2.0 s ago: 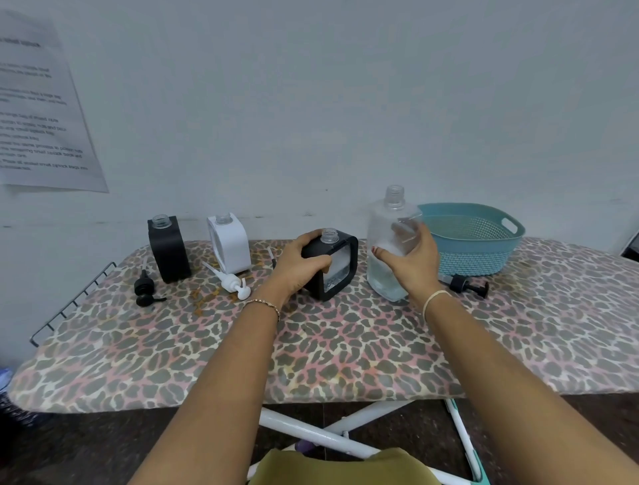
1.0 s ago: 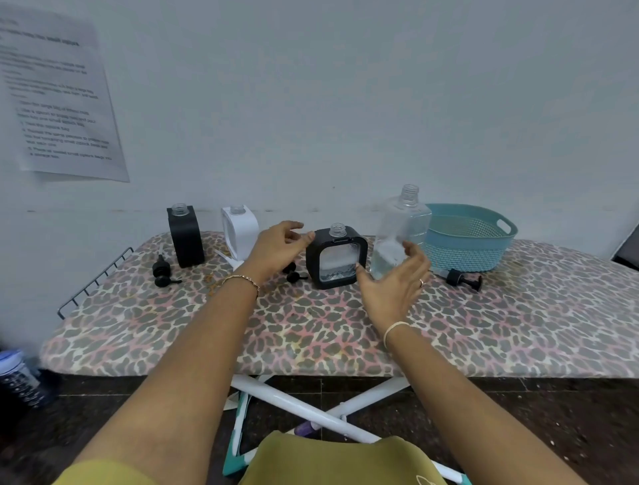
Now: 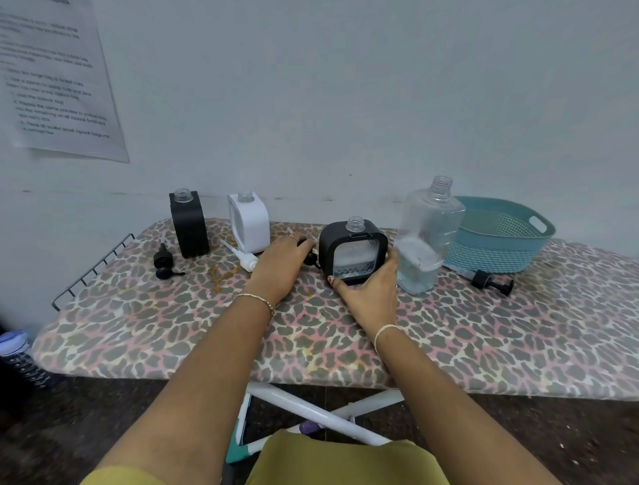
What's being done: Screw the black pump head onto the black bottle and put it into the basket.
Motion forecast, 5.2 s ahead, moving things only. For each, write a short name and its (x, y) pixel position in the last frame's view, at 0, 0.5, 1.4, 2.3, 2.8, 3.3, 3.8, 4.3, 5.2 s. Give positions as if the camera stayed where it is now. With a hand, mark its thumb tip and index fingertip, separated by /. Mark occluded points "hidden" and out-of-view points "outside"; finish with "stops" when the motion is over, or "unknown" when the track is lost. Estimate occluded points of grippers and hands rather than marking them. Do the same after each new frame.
black square bottle with clear window: (353, 253) (354, 253) (357, 255) (356, 256) (363, 256) (367, 257) (359, 256) stops
black pump head: (309, 256) (314, 193) (358, 187) (359, 210) stops
left hand: (292, 257)/(309, 241) (316, 198)/(312, 196) (363, 190)/(361, 190) (353, 220)/(349, 216) (366, 216)/(348, 209) (374, 215)/(358, 213) (360, 219)/(354, 212) (379, 221)/(353, 215) (377, 222)/(358, 217)

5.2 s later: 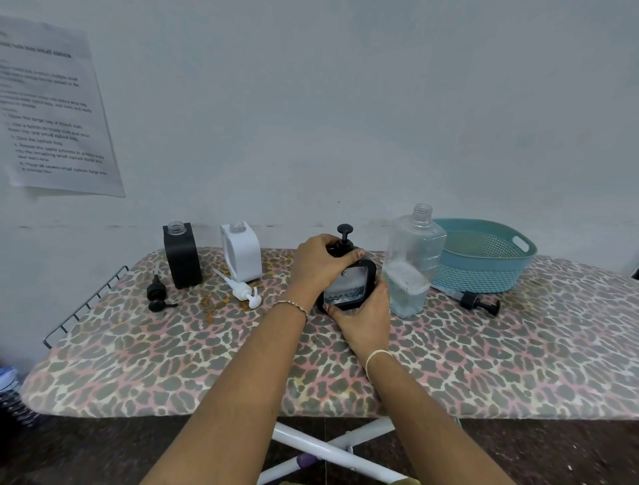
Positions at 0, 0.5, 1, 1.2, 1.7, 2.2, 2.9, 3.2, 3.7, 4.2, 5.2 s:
black square bottle with clear window: (348, 283) (349, 282) (347, 283) (351, 282) (352, 281) (348, 282) (356, 282) (354, 282) (350, 283) (344, 279) (522, 268)
black pump head: (344, 240) (343, 239) (343, 239) (343, 239) (344, 238) (345, 239) (344, 238) (344, 238) (343, 240) (347, 234) (525, 203)
left hand: (363, 249)/(345, 245) (359, 246)/(341, 247) (359, 249)/(342, 241) (363, 246)/(334, 247) (358, 242)/(339, 242) (357, 246)/(343, 245) (359, 240)/(337, 242) (357, 242)/(338, 238) (357, 245)/(340, 244) (357, 246)/(344, 239) (549, 221)/(515, 213)
right hand: (324, 305)/(369, 276) (323, 304)/(368, 276) (324, 305)/(365, 278) (321, 304)/(365, 277) (323, 304)/(366, 277) (326, 303)/(368, 278) (331, 301)/(368, 279) (333, 302)/(368, 278) (330, 299)/(367, 278) (341, 292)/(370, 273) (512, 253)/(530, 236)

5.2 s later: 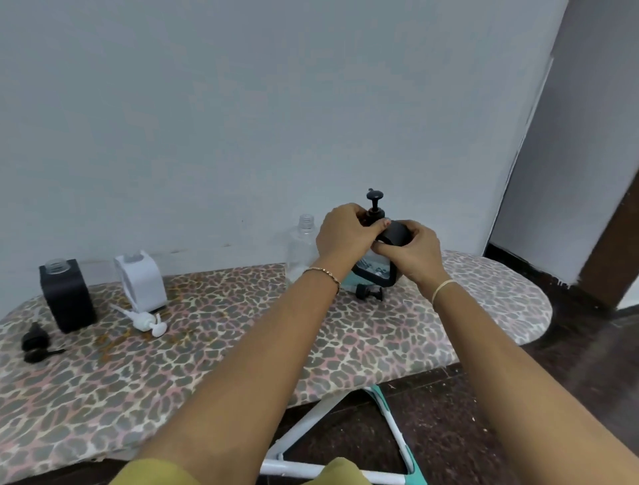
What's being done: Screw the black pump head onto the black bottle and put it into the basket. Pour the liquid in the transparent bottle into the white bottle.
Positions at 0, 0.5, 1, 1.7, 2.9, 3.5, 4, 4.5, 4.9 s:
black square bottle with clear window: (380, 256) (370, 221) (383, 243) (390, 245) (379, 243) stops
black pump head: (374, 206) (367, 181) (377, 218) (386, 223) stops
white square bottle: (142, 282) (142, 282) (142, 282) (142, 282) (142, 282) (148, 276) (148, 273) (214, 274) (245, 290)
left hand: (389, 218)/(370, 214) (374, 190)/(364, 183) (384, 224)/(375, 218) (390, 238)/(378, 225) (181, 295)/(176, 284) (169, 264)/(114, 254) (162, 263)/(124, 251) (214, 266)/(194, 245) (247, 284)/(226, 257)
right hand: (371, 245)/(384, 231) (395, 209)/(393, 215) (402, 240)/(399, 237) (402, 241)/(401, 238) (229, 321)/(225, 315) (210, 308)/(217, 293) (215, 306)/(220, 303) (249, 300)/(240, 295) (284, 289)/(291, 285)

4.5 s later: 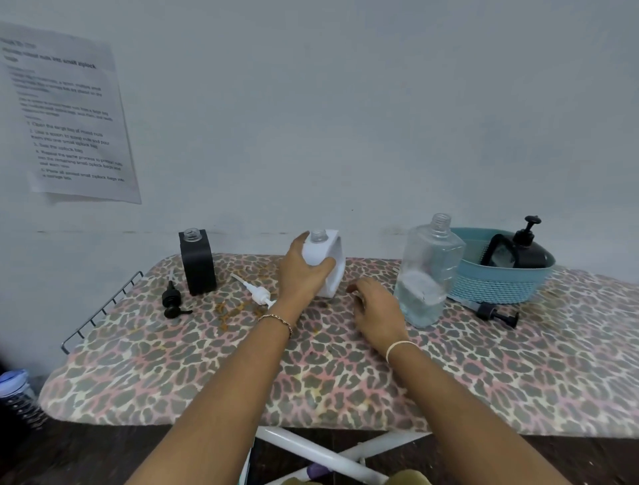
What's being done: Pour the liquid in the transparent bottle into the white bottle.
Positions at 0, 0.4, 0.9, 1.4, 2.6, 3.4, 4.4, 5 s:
large transparent bottle: (429, 273) (429, 273) (428, 272) (393, 256) (388, 260) (391, 255) (390, 249) (390, 247)
white square bottle: (323, 263) (353, 286) (361, 288) (324, 281) stops
left hand: (329, 257)/(310, 231) (361, 282)/(341, 248) (369, 291)/(355, 253) (333, 282)/(310, 250) stops
right hand: (358, 298)/(349, 291) (401, 294)/(411, 292) (401, 269)/(446, 254) (379, 271)/(400, 245) (392, 263)/(372, 235) (392, 259)/(372, 236) (392, 252)/(371, 232) (393, 251)/(371, 231)

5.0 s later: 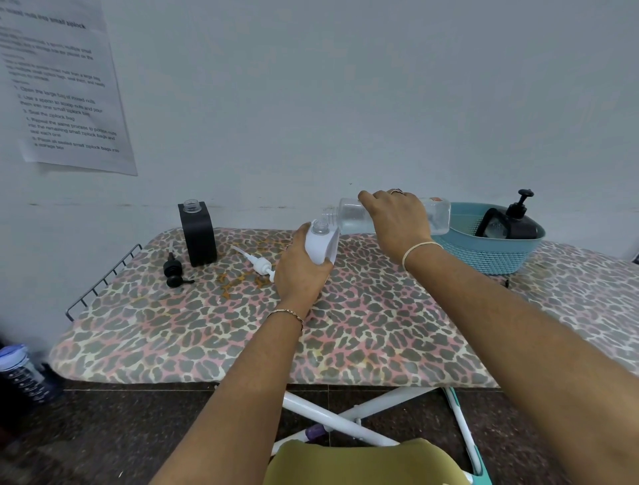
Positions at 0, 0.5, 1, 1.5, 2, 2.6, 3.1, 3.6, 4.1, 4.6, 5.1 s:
left hand: (331, 254)/(307, 221) (327, 258)/(308, 222) (327, 258)/(307, 222) (326, 259)/(309, 221) (326, 259)/(308, 222) (332, 259)/(311, 223) (332, 244)/(314, 223) (327, 241)/(311, 222) stops

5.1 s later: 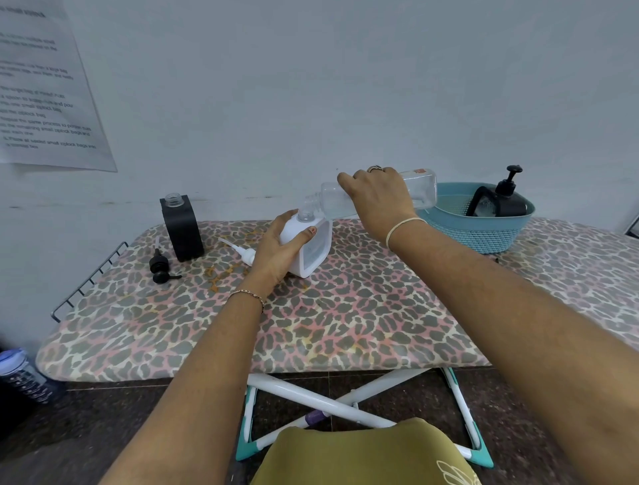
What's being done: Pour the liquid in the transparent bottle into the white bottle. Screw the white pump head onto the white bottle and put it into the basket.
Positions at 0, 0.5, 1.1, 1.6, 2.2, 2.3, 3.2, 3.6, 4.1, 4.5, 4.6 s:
large transparent bottle: (374, 195) (374, 194) (374, 194) (379, 204) (383, 213) (386, 213) (380, 213) (378, 219) stops
white pump head: (247, 255) (247, 255) (247, 255) (247, 255) (247, 255) (247, 255) (247, 255) (247, 255) (255, 260) (264, 236) (266, 208)
left hand: (312, 226)/(298, 210) (313, 226)/(299, 210) (312, 226)/(298, 210) (311, 227)/(298, 210) (311, 227)/(298, 211) (311, 227)/(298, 210) (320, 225)/(298, 208) (307, 221)/(296, 224) (244, 261)/(259, 241) (257, 241)/(264, 224) (266, 220)/(266, 200)
right hand: (373, 198)/(352, 183) (373, 198)/(352, 182) (374, 197)/(352, 182) (383, 208)/(361, 189) (363, 214)/(391, 193) (363, 209)/(392, 194) (356, 226)/(408, 211) (301, 270)/(343, 237) (287, 273)/(327, 242) stops

